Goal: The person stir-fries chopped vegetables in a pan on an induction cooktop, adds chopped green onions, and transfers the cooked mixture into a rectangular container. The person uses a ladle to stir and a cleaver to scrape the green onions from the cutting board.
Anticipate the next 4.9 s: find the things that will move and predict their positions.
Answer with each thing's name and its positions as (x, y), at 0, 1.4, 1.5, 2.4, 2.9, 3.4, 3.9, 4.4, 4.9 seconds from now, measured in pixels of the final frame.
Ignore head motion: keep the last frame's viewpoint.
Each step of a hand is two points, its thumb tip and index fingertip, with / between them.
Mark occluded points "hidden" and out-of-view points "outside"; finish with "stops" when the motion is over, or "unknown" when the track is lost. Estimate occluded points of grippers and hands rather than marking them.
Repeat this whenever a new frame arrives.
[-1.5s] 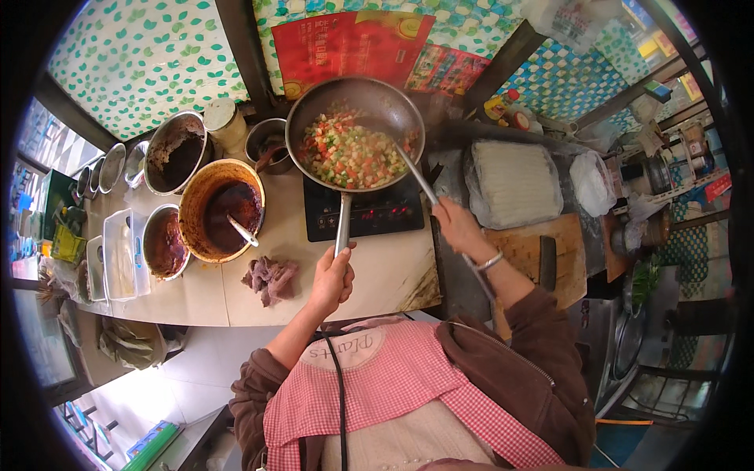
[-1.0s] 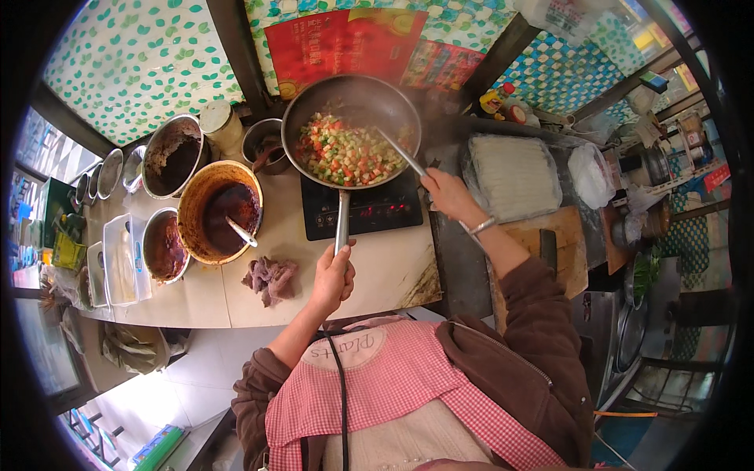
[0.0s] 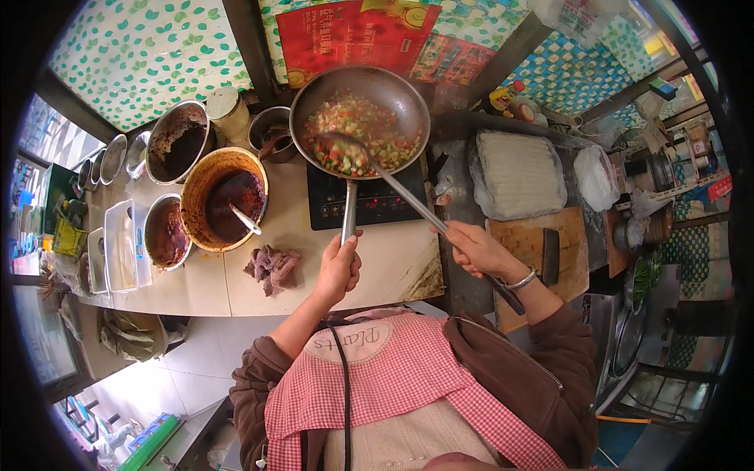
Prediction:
long steel cooking ladle: (409, 198) (432, 138) (419, 145) (429, 126) (433, 132) (450, 158) (431, 173) (419, 179) (401, 127)
right hand: (450, 234)/(436, 239) (440, 149)/(438, 139) (433, 159)/(431, 156) (458, 148)/(457, 131) (449, 147)/(451, 148) (457, 171)/(452, 179) (458, 202)/(445, 204) (440, 201)/(441, 194) (416, 136)/(418, 138)

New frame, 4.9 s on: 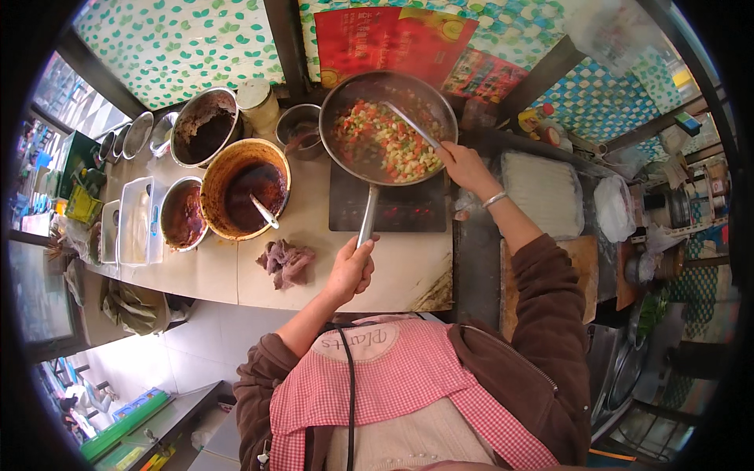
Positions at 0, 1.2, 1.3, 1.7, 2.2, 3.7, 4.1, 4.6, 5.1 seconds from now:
long steel cooking ladle: (426, 138) (473, 125) (455, 146) (473, 161) (447, 180) (444, 136) (453, 125) (463, 187) (453, 207)
left hand: (370, 241)/(378, 240) (383, 230)/(385, 235) (382, 233)/(381, 237) (371, 239)/(379, 237) (371, 240)/(380, 239) (339, 230)/(348, 232) (342, 232)/(351, 233) (358, 234)/(366, 235) (361, 236)/(369, 236)
right hand: (440, 148)/(442, 150) (485, 149)/(489, 146) (470, 165)/(473, 165) (479, 181)/(482, 188) (476, 216)/(472, 223) (466, 153)/(467, 141) (471, 146)/(475, 137) (475, 214)/(473, 217) (483, 229)/(481, 226)

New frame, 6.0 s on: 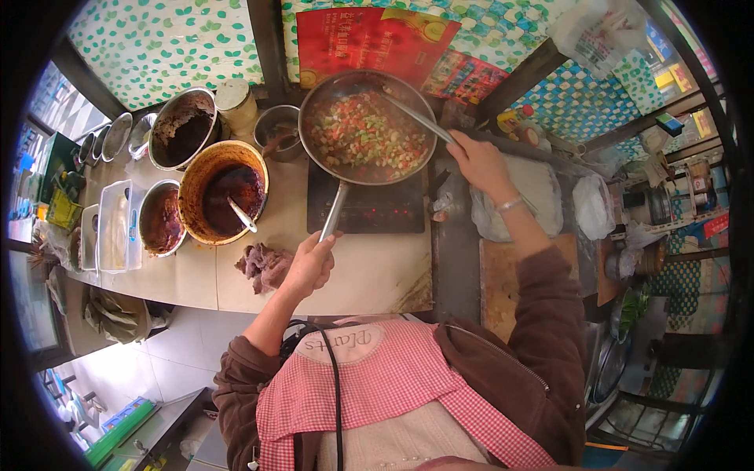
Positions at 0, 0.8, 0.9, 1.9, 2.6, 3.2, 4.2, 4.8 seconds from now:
long steel cooking ladle: (434, 128) (410, 201) (415, 192) (408, 143) (440, 173) (425, 179) (435, 167) (443, 185)
left hand: (332, 237)/(340, 237) (346, 238)/(352, 239) stops
right hand: (452, 146)/(453, 139) (423, 241)/(427, 222) (428, 230)/(431, 212) (433, 161)/(432, 149) (463, 200)/(452, 200) (445, 204)/(444, 194) (452, 188)/(452, 195) (465, 225)/(458, 225)

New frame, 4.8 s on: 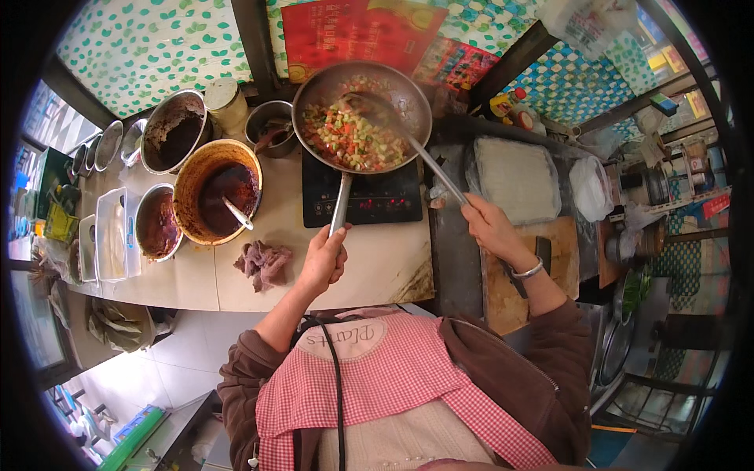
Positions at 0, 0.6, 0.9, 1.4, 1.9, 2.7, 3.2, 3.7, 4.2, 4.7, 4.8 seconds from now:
long steel cooking ladle: (439, 172) (462, 166) (447, 158) (434, 137) (440, 147) (433, 199) (425, 118) (439, 117) (446, 162) (438, 182) (428, 189)
left hand: (343, 229)/(351, 228) (328, 228)/(337, 228) (326, 228)/(336, 227) (327, 228)/(336, 228) (330, 228)/(338, 229) (338, 228)/(346, 229) stops
right hand: (464, 210)/(456, 211) (496, 185)/(493, 183) (470, 171)/(465, 162) (452, 149)/(449, 135) (455, 159)/(455, 157) (457, 215)/(451, 205) (436, 138)/(437, 128) (451, 144)/(453, 140) (448, 179)/(450, 183) (444, 205)/(443, 205) (438, 214)/(436, 208)

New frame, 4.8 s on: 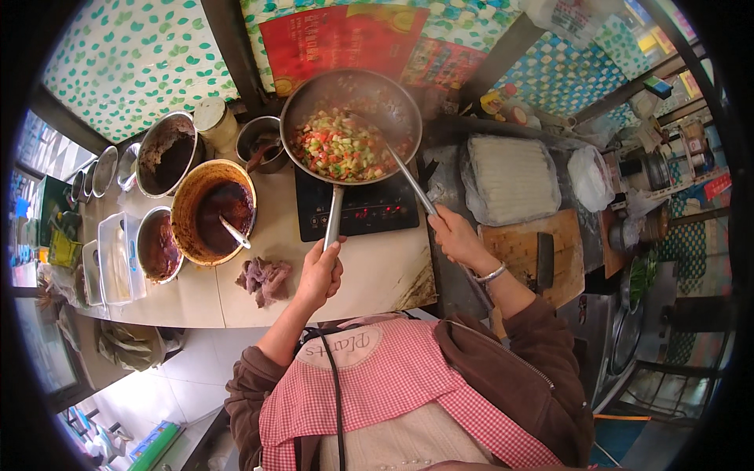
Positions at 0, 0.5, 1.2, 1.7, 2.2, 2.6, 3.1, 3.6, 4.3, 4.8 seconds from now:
long steel cooking ladle: (421, 194) (405, 212) (397, 138) (410, 153) (420, 177) (398, 209) (424, 137) (413, 159) (417, 152) (425, 127)
right hand: (433, 219)/(431, 213) (436, 239)/(428, 223) (413, 156)/(415, 145) (430, 173)/(431, 173) (436, 203)/(437, 208) (429, 229)/(424, 222) (433, 156)/(432, 151) (437, 173)/(430, 150) (444, 174)/(439, 154) (437, 146)/(438, 144)

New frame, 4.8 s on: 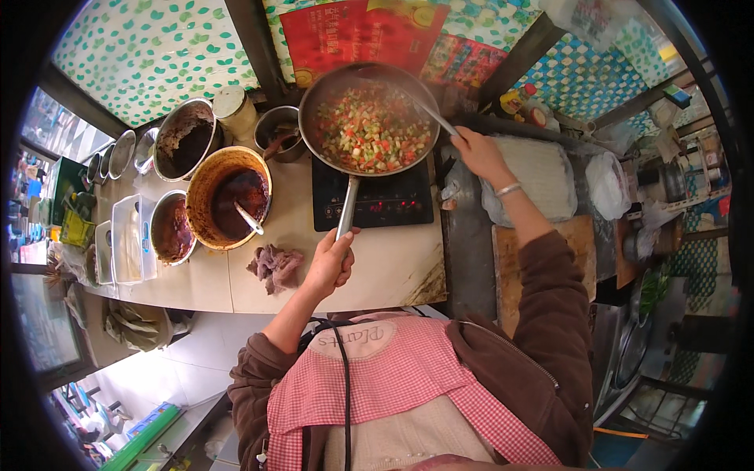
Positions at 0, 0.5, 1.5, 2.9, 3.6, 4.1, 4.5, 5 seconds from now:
frying pan with chopped vegetables: (369, 121) (368, 122) (366, 121) (369, 195) (180, 253) (114, 344) (108, 353) (100, 337)
long steel cooking ladle: (442, 122) (445, 158) (439, 167) (432, 180) (222, 275) (152, 350) (137, 346) (125, 328)
small metal serving ladle: hidden hidden hidden (136, 238) (136, 238) (136, 238) (151, 231) (98, 244)
left hand: (350, 233)/(358, 233) (349, 234)/(359, 233) (349, 234)/(357, 232) (381, 280)/(373, 289) (237, 344)/(241, 349) (164, 392)/(171, 400) (146, 386)/(154, 394) (132, 367)/(139, 374)
right hand: (453, 142)/(454, 141) (458, 179)/(459, 186) (467, 186)/(464, 167) (463, 229)/(457, 216) (281, 322)/(256, 286) (143, 259)/(144, 257) (153, 236)/(154, 237) (110, 257)/(108, 259)

